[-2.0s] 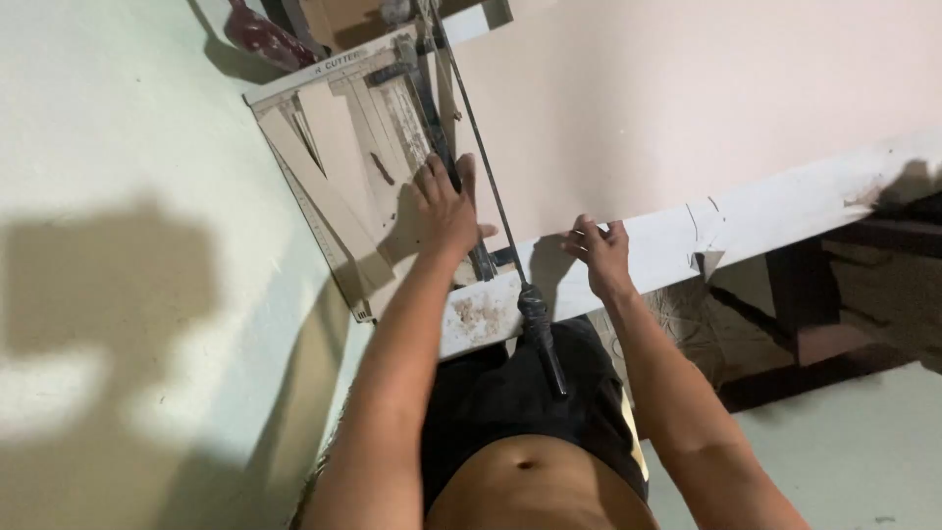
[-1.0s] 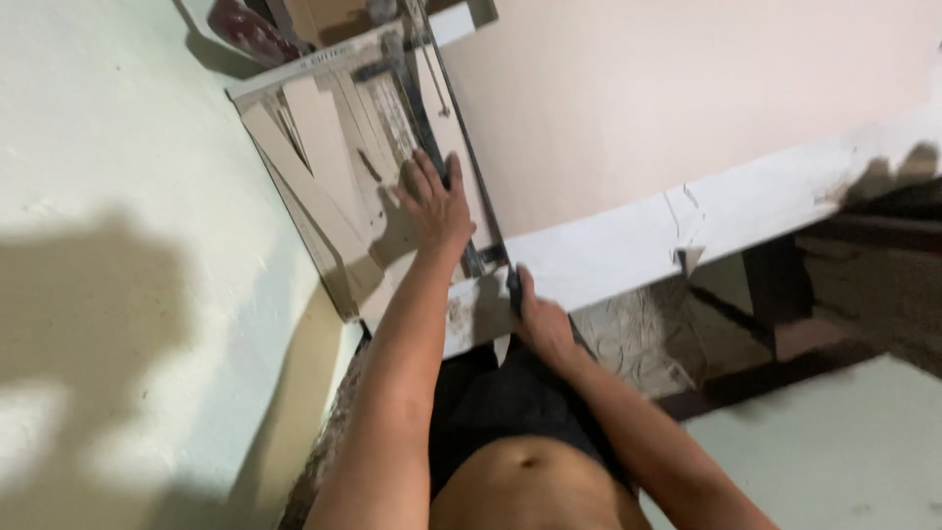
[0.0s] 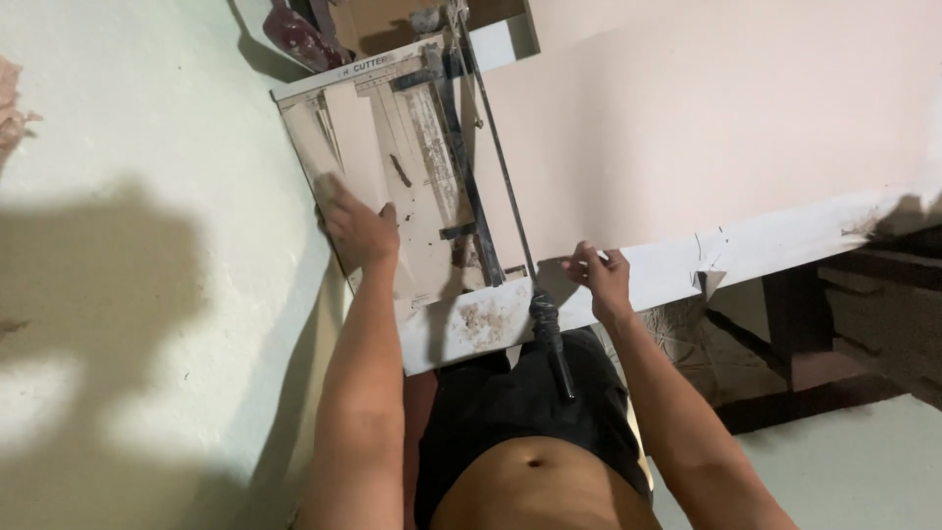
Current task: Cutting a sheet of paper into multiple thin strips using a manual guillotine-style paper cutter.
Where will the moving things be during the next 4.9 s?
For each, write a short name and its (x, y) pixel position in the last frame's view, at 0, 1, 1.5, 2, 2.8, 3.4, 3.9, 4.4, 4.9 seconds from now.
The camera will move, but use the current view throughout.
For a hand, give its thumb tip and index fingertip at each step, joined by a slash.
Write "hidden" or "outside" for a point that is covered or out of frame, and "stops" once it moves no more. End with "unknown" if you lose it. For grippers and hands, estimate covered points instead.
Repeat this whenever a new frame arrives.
large beige paper sheet: (684, 130) (714, 125) (714, 125) (690, 135) (694, 125) (699, 119) (677, 119) stops
beige paper strip: hidden (483, 148) (468, 165) (367, 166) hidden hidden hidden hidden hidden
beige paper strip: hidden hidden hidden hidden (482, 148) (432, 162) (375, 161) stops
left hand: (391, 201)/(327, 181) (498, 237)/(479, 168) (503, 263)/(497, 268) (458, 250)/(468, 203) (498, 236)/(482, 166) (425, 258)/(422, 264) (403, 258)/(406, 262) (502, 234)/(481, 166) (503, 233)/(487, 167)
right hand: (583, 242)/(584, 247) (543, 331)/(546, 278) (605, 253)/(618, 242) (598, 238)/(603, 237) (540, 319)/(544, 269) (615, 218)/(611, 225) (581, 228)/(584, 226) (559, 252)/(561, 262) (531, 335)/(551, 283)

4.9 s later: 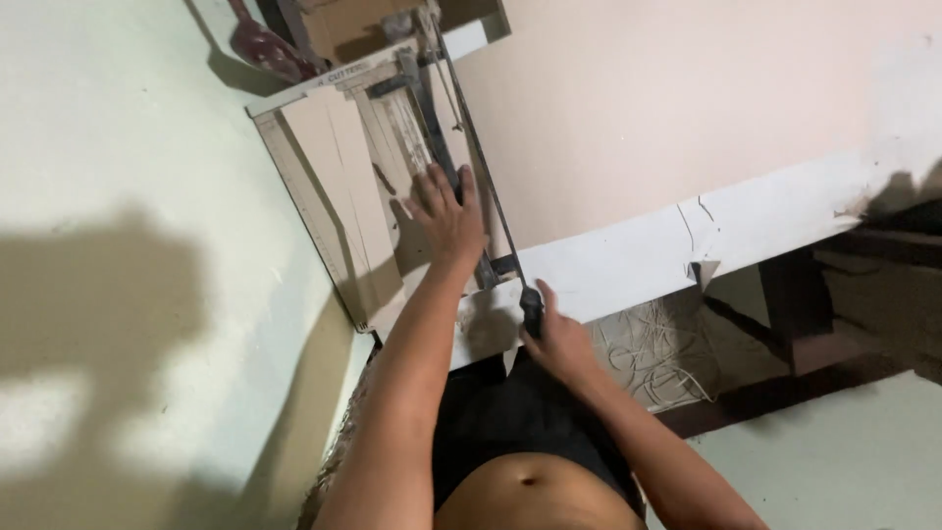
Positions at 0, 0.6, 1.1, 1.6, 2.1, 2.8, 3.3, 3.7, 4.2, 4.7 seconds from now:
large beige paper sheet: (659, 118) (668, 124) (632, 115) (647, 111) (647, 111) (618, 120) (631, 119) (631, 119) (638, 108) (622, 115)
beige paper strip: (461, 150) (352, 178) hidden hidden hidden hidden hidden hidden hidden hidden
beige paper strip: hidden hidden hidden (459, 150) (427, 170) hidden hidden hidden hidden hidden
beige paper strip: hidden hidden hidden hidden hidden hidden hidden (460, 149) (365, 172) (362, 190)
left hand: (486, 236)/(464, 170) (403, 275)/(405, 276) (491, 230)/(460, 164) (480, 230)/(458, 161) (483, 270)/(480, 274) (396, 183)/(350, 148) (483, 232)/(458, 161) (483, 230)/(464, 162) (416, 272)/(409, 283) (489, 230)/(459, 163)
right hand: (521, 337)/(537, 284) (616, 227)/(628, 235) (576, 220)/(573, 225) (531, 318)/(533, 277) (604, 228)/(625, 227) (573, 227)/(574, 225) (525, 330)/(543, 267) (523, 337)/(543, 280) (607, 204)/(613, 217) (576, 221)/(577, 222)

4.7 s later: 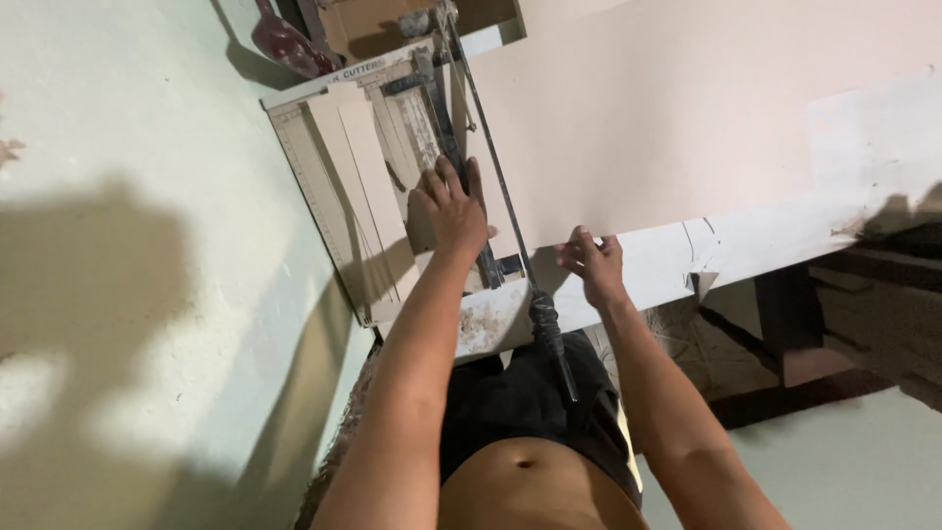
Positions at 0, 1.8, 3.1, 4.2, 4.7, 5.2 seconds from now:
large beige paper sheet: (633, 125) (732, 144) (614, 131) (615, 127) (598, 129) (598, 129)
beige paper strip: hidden (354, 156) (364, 192) hidden hidden hidden
left hand: (496, 231)/(470, 163) (380, 198)/(328, 163) (484, 225)/(465, 153) (407, 263)/(413, 268) (481, 227)/(467, 157) (482, 232)/(467, 163)
right hand: (582, 227)/(582, 228) outside (548, 231)/(551, 259) (605, 233)/(613, 244) (558, 234)/(559, 263) (520, 320)/(531, 276)

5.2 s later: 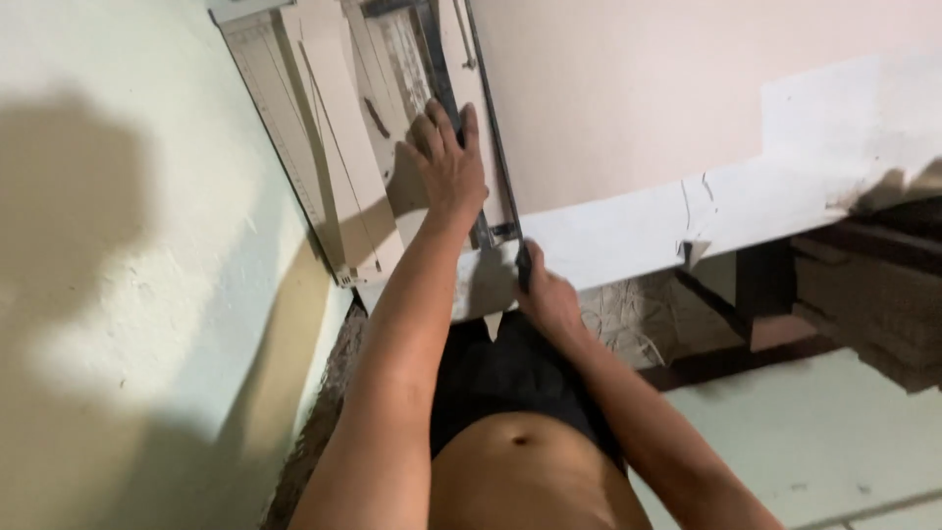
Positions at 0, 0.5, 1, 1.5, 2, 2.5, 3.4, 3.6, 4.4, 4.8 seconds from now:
large beige paper sheet: (621, 77) (623, 69) (610, 84) (612, 81) (612, 81) (604, 101) (593, 87) stops
beige paper strip: (474, 103) (384, 124) (356, 146) (356, 146) (356, 146) hidden hidden hidden hidden hidden
beige paper strip: hidden hidden hidden (480, 109) (480, 109) (341, 126) hidden hidden hidden hidden
left hand: (479, 192)/(467, 110) (428, 245)/(420, 248) (487, 192)/(465, 113) (483, 184)/(471, 105) (486, 195)/(490, 159) (404, 222)/(410, 160) (479, 192)/(466, 115) (481, 197)/(466, 112) (478, 193)/(466, 115) (493, 205)/(491, 215)
right hand: (516, 288)/(529, 242) (607, 182)/(616, 189) (571, 196)/(571, 194) (523, 287)/(539, 243) (527, 327)/(568, 255) (597, 208)/(600, 218) (515, 317)/(545, 257) (524, 292)/(537, 239) (532, 293)/(536, 244) (565, 266)/(582, 235)

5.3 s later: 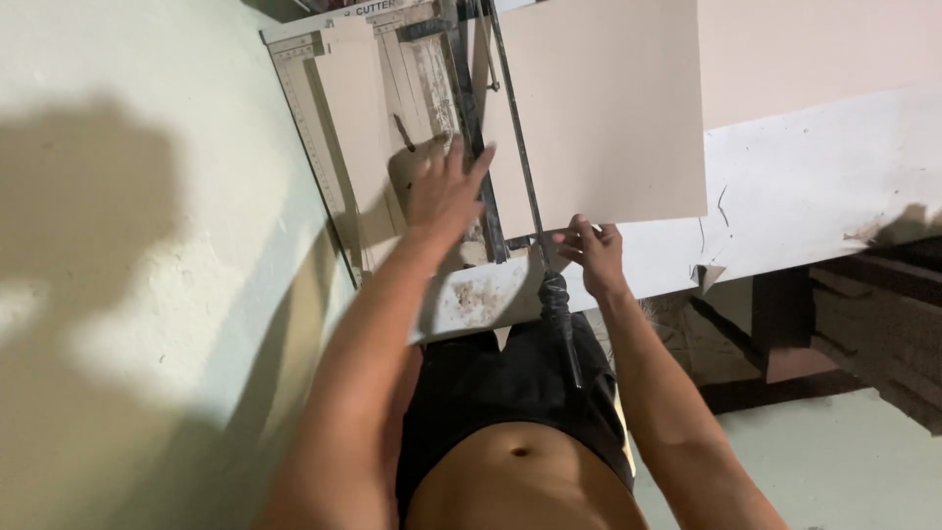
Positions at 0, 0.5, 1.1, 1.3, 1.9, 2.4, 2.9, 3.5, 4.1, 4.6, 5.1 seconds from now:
large beige paper sheet: (592, 115) (600, 102) (600, 102) (600, 102) (574, 99) (591, 101) (574, 116) (580, 108) (580, 108) (553, 120) (557, 113)
beige paper strip: hidden (491, 114) (491, 114) (483, 129) (370, 138) (368, 137) (368, 137) (368, 137) (368, 137) hidden hidden
beige paper strip: hidden hidden hidden hidden hidden hidden hidden hidden (481, 132) (355, 125) hidden
left hand: (485, 205)/(492, 148) (493, 207)/(486, 131) (502, 187)/(504, 135) (510, 230)/(511, 233) (390, 234)/(398, 235) (446, 211)/(442, 198) (491, 192)/(482, 139) (489, 193)/(485, 118) (493, 233)/(491, 235) (390, 153)/(308, 103) (500, 206)/(484, 123)
right hand: (577, 214)/(577, 219) (532, 308)/(550, 263) (538, 331)/(569, 262) (596, 244)/(582, 246) (579, 201)/(580, 213) (555, 211)/(532, 223) (553, 222)/(555, 223) (523, 321)/(556, 269) (594, 227)/(609, 226) (577, 219)/(571, 236) (576, 214)/(565, 237)

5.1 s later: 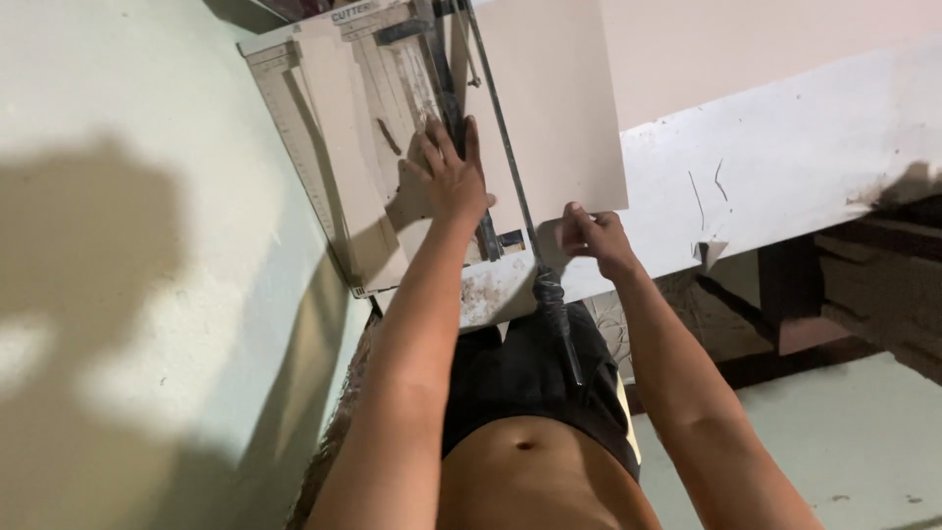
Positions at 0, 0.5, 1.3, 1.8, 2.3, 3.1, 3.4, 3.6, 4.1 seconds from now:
large beige paper sheet: (542, 103) (555, 104) (555, 140) (539, 113) (539, 113) (517, 115) (519, 118) stops
beige paper strip: hidden (482, 121) (349, 132) hidden hidden hidden hidden hidden hidden
left hand: (493, 201)/(470, 120) (489, 202)/(468, 121) (398, 220)/(419, 198) (492, 202)/(471, 124) (491, 208)/(480, 129) (465, 196)/(470, 155) (495, 200)/(474, 127) stops
right hand: (570, 203)/(562, 227) (534, 300)/(544, 245) (619, 227)/(629, 192) (579, 210)/(614, 170) (527, 320)/(548, 267) (573, 197)/(574, 164) (565, 196)/(570, 164) (523, 308)/(577, 232) (528, 289)/(544, 258)

